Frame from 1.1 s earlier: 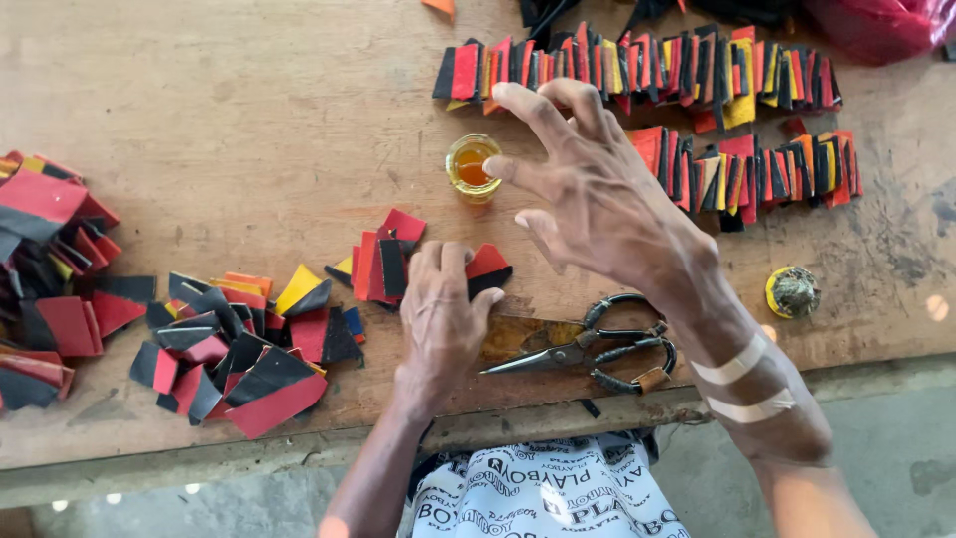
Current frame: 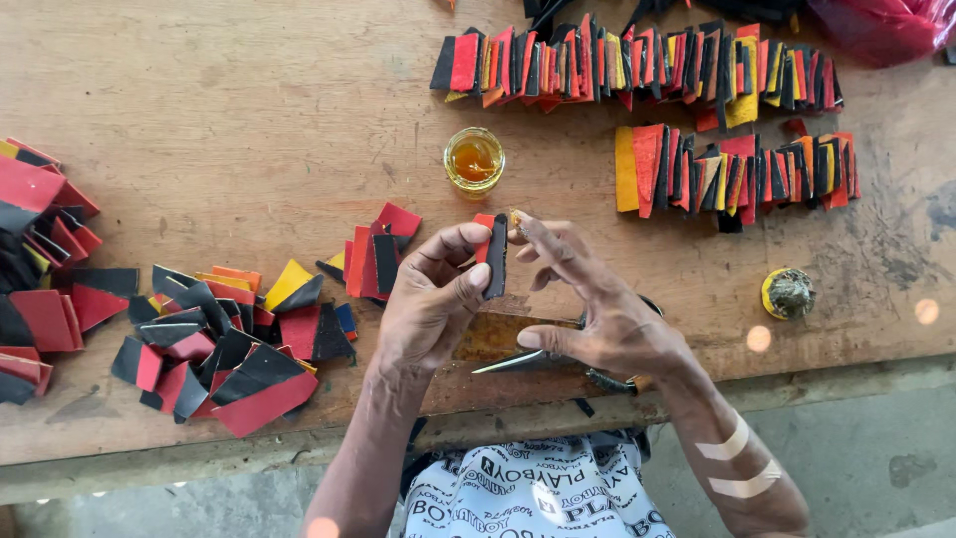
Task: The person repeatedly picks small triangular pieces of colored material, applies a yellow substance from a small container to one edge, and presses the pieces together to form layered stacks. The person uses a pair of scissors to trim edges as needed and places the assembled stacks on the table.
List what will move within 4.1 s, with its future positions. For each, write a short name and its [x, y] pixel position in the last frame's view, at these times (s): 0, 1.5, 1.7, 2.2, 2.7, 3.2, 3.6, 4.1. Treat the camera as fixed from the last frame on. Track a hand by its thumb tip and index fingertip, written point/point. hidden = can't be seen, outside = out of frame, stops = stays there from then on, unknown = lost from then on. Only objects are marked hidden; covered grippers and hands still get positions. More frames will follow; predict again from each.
red and black angular piece: [491, 254] [518, 251] [534, 274] [560, 244] [653, 174] [643, 174] [628, 170] [628, 170]
narrow black and red piece: [382, 263] [382, 263] [382, 263] [382, 263] [382, 263] [382, 263] [400, 263] [423, 262]
small red piece with black tip: [361, 262] [361, 262] [361, 262] [361, 262] [361, 262] [361, 262] [361, 262] [403, 259]
left hand: [481, 270]/[482, 238] [506, 269]/[507, 230] [518, 290]/[523, 251] [551, 262]/[540, 208] [629, 189]/[643, 178] [609, 180]/[636, 179] [470, 247]/[481, 221] [432, 271]/[396, 212]
right hand: [522, 344]/[523, 220] [551, 284]/[553, 260] [556, 269]/[554, 219] [578, 360]/[555, 348] [776, 281]/[823, 243] [750, 276]/[787, 237] [722, 267]/[761, 221] [618, 252]/[638, 201]

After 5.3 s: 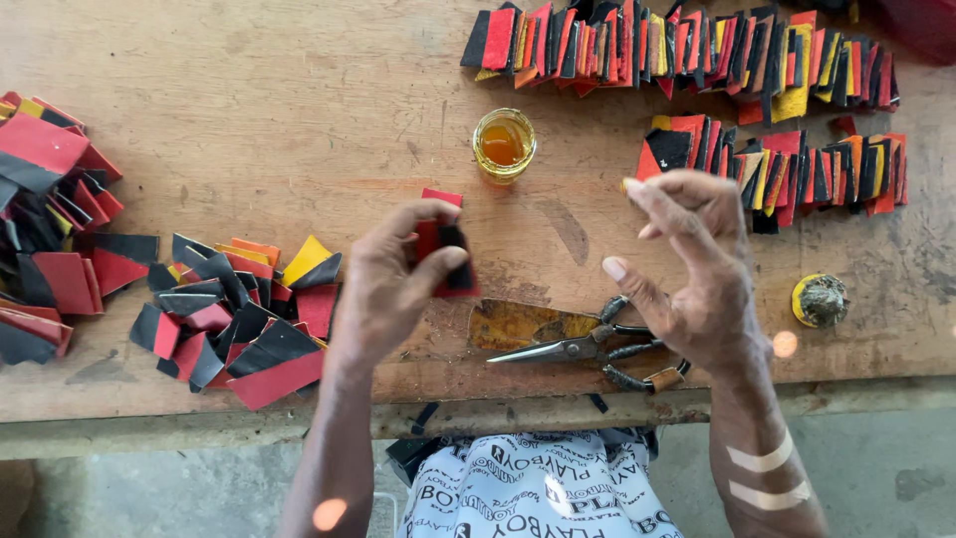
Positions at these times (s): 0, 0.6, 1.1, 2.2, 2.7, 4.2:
narrow black and red piece: [453, 257] [531, 252] [531, 261] [572, 256] [575, 256] [707, 166]
small red piece with black tip: [427, 247] [528, 238] [537, 254] [537, 254] [537, 254] [553, 259]
left hand: [461, 253]/[455, 215] [545, 284]/[538, 246] [540, 271]/[533, 265] [549, 274]/[558, 231] [553, 271]/[560, 227] [552, 268]/[551, 230]
right hand: [599, 259]/[621, 181] [555, 164]/[513, 144] [566, 197]/[543, 166] [568, 365]/[587, 283] [563, 375]/[573, 310] [757, 293]/[841, 227]

